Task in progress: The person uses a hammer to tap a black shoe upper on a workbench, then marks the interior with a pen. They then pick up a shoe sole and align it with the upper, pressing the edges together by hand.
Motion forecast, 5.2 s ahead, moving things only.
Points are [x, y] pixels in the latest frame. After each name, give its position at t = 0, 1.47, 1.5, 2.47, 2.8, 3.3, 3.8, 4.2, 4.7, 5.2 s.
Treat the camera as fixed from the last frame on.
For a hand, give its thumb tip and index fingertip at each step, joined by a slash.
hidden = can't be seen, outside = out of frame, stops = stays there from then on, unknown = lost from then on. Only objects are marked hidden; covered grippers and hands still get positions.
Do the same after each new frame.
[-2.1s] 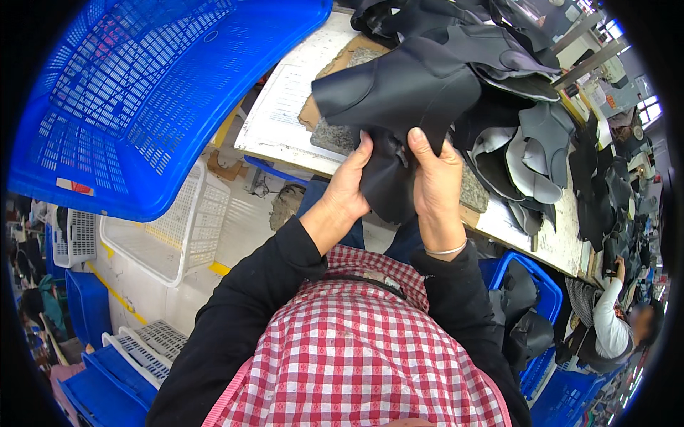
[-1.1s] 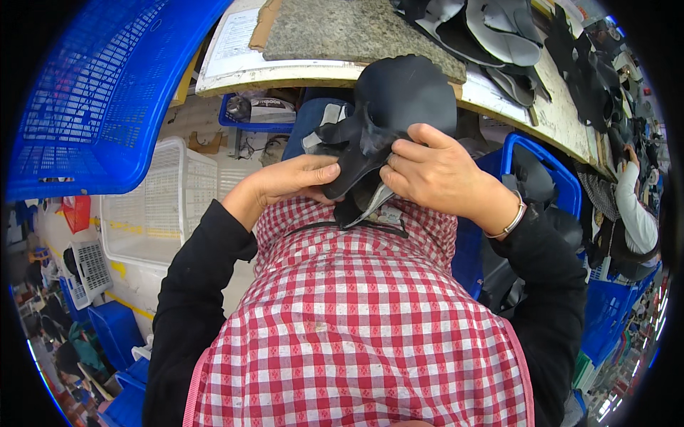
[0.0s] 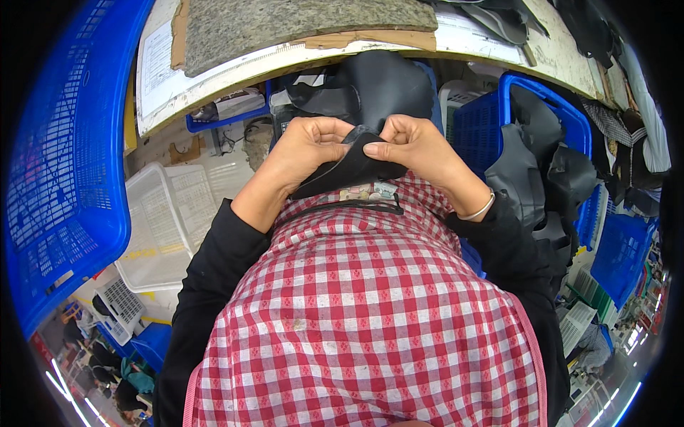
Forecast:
black leather shoe upper: [363, 123] [313, 165] [318, 165] [338, 146] [332, 150] [331, 150] [325, 155] [327, 157] [340, 153] [343, 150]
left hand: [347, 151]/[358, 138] [291, 130]/[289, 135] [290, 129]/[289, 132] [305, 121]/[324, 116] [301, 123]/[322, 120] [304, 144]/[298, 118] [308, 136]/[292, 122] [310, 134]/[298, 116] [317, 144]/[285, 124] [318, 147]/[296, 126]
right hand: [365, 149]/[383, 150] [318, 161]/[343, 141] [326, 157]/[349, 141] [347, 143]/[348, 141] [342, 144]/[343, 138] [329, 140]/[332, 117] [320, 136]/[332, 119] [325, 139]/[333, 126] [302, 90]/[304, 108] [332, 107]/[352, 122]

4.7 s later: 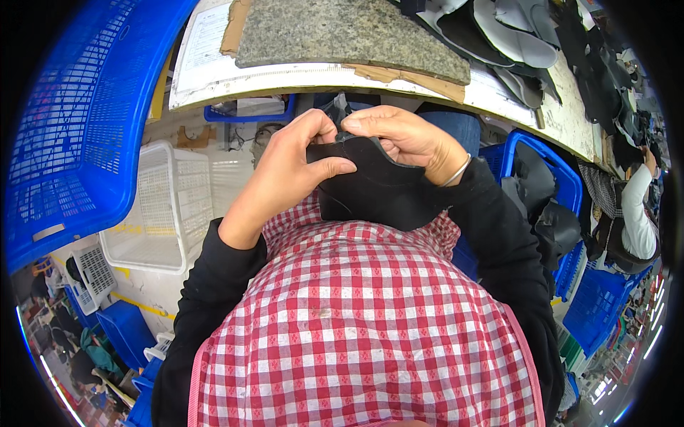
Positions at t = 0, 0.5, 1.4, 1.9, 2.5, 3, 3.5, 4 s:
black leather shoe upper: [369, 179] [373, 178] [363, 183] [362, 182] [366, 181] [376, 184] [359, 178] [287, 196]
left hand: [350, 167]/[326, 142] [351, 170]/[336, 146] [353, 166]/[351, 136] [353, 169]/[349, 156] [357, 154]/[356, 143] [366, 158]/[351, 117] [308, 131]/[307, 126] [289, 61]/[301, 83]
right hand: [348, 115]/[344, 131] [375, 139]/[383, 155] [364, 179]/[366, 159] [365, 176]/[377, 162] [367, 171]/[382, 166] [365, 154]/[362, 138] [386, 172]/[392, 159] [384, 162]/[377, 149]

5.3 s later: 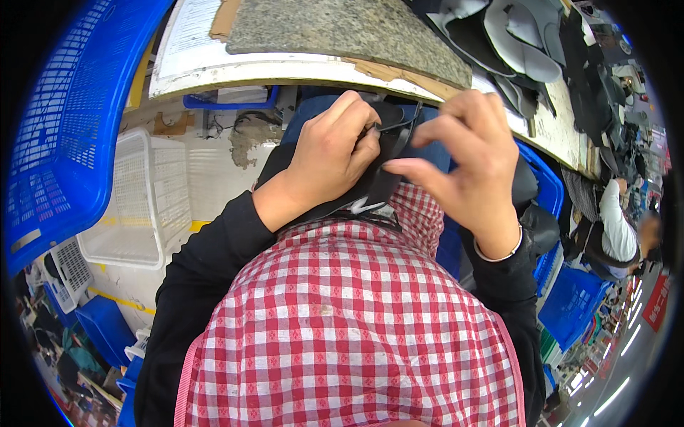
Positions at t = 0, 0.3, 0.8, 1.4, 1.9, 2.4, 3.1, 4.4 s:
black leather shoe upper: [358, 176] [375, 177] [385, 182] [371, 177] [361, 173] [349, 144] [348, 156] [354, 168]
left hand: [373, 132]/[374, 124] [386, 134]/[382, 129] [400, 145]/[394, 141] [385, 116]/[388, 121] [363, 109]/[367, 119] [246, 143]/[257, 127] [338, 159]/[379, 131] [315, 220]/[324, 223]
right hand: [398, 160]/[432, 132] [398, 146]/[427, 135] [417, 159]/[438, 153] [427, 173]/[435, 169] [414, 136]/[403, 101] [415, 157]/[413, 125] [394, 193]/[404, 168] [398, 227]/[394, 199]

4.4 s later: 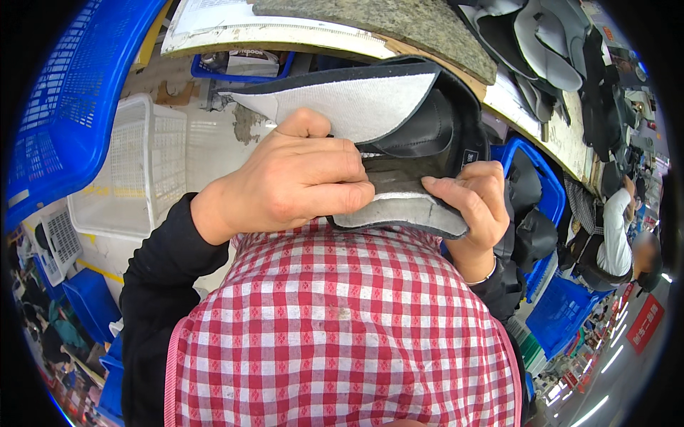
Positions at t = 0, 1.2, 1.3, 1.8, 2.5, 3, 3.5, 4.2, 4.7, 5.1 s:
black leather shoe upper: [390, 139] [403, 132] [395, 127] [373, 133] [378, 137] [391, 132] [383, 139] [383, 145] [386, 146] [384, 138]
left hand: [343, 189]/[353, 192] [386, 129]/[445, 90] [382, 97]/[410, 72] [325, 136]/[335, 130] [339, 114]/[337, 106] [383, 119]/[372, 128] [386, 124]/[394, 120] [392, 119]/[395, 122] [394, 130]/[396, 128] [363, 132]/[367, 121]
right hand: [427, 207]/[430, 175] [386, 155]/[396, 151] [385, 144]/[394, 140] [366, 131]/[362, 108] [368, 138]/[366, 122] [390, 159]/[392, 151] [410, 152]/[417, 139] [411, 141]/[430, 131] [408, 139]/[426, 130] [417, 157]/[422, 132]

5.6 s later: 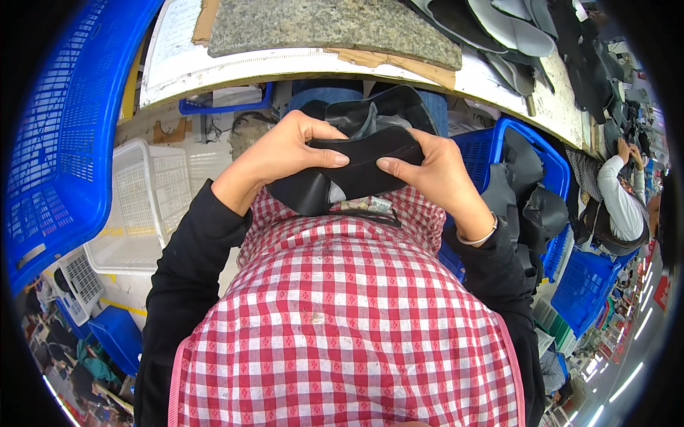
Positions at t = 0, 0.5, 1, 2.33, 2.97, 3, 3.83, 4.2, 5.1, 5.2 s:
black leather shoe upper: [353, 153] [352, 156] [352, 157] [353, 152] [344, 152] [344, 152] [347, 148] [364, 151] [370, 149] [371, 153]
left hand: [346, 162]/[354, 149] [348, 168]/[367, 136] [348, 167]/[365, 147] [404, 121]/[396, 127] [374, 120]/[375, 126] [373, 119]/[374, 125] [383, 112]/[404, 109] [388, 141]/[390, 132] [392, 133]/[385, 127] [398, 133]/[393, 127]
right hand: [381, 163]/[387, 141] [394, 156]/[405, 148] [386, 157]/[405, 142] [389, 149]/[405, 139] [377, 151]/[400, 143] [378, 151]/[401, 143] [386, 141]/[403, 133] [396, 135]/[406, 136] [399, 130]/[406, 128] [398, 128]/[404, 124]

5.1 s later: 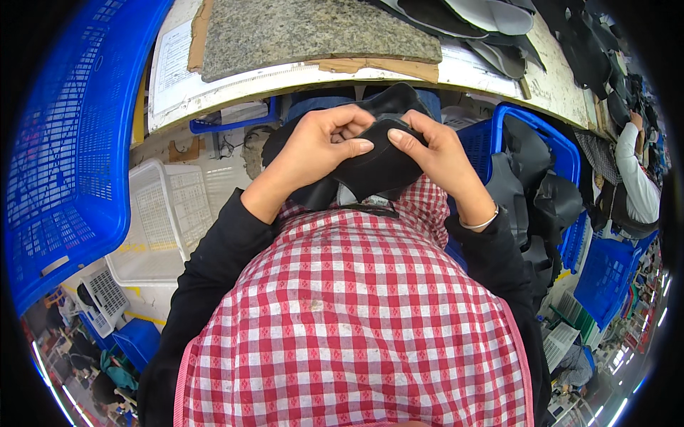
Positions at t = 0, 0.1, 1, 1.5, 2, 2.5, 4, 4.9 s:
black leather shoe upper: [363, 158] [365, 161] [375, 134] [361, 159] [182, 11] [149, 28] stops
black leather shoe upper: [494, 13] [494, 13] [494, 13] [494, 13] [494, 13] [507, 14] [323, 94] [354, 6]
left hand: [378, 140]/[371, 136] [384, 140]/[378, 134] [342, 215]/[359, 187] [334, 207]/[328, 190] [202, 89]/[108, 50] [134, 94]/[140, 58] [282, 116]/[297, 76] [336, 1]/outside
right hand: [386, 137]/[394, 133] [384, 135]/[392, 130] [404, 200]/[411, 203] [385, 207]/[388, 196] [277, 80]/[234, 47] outside [376, 23]/outside outside

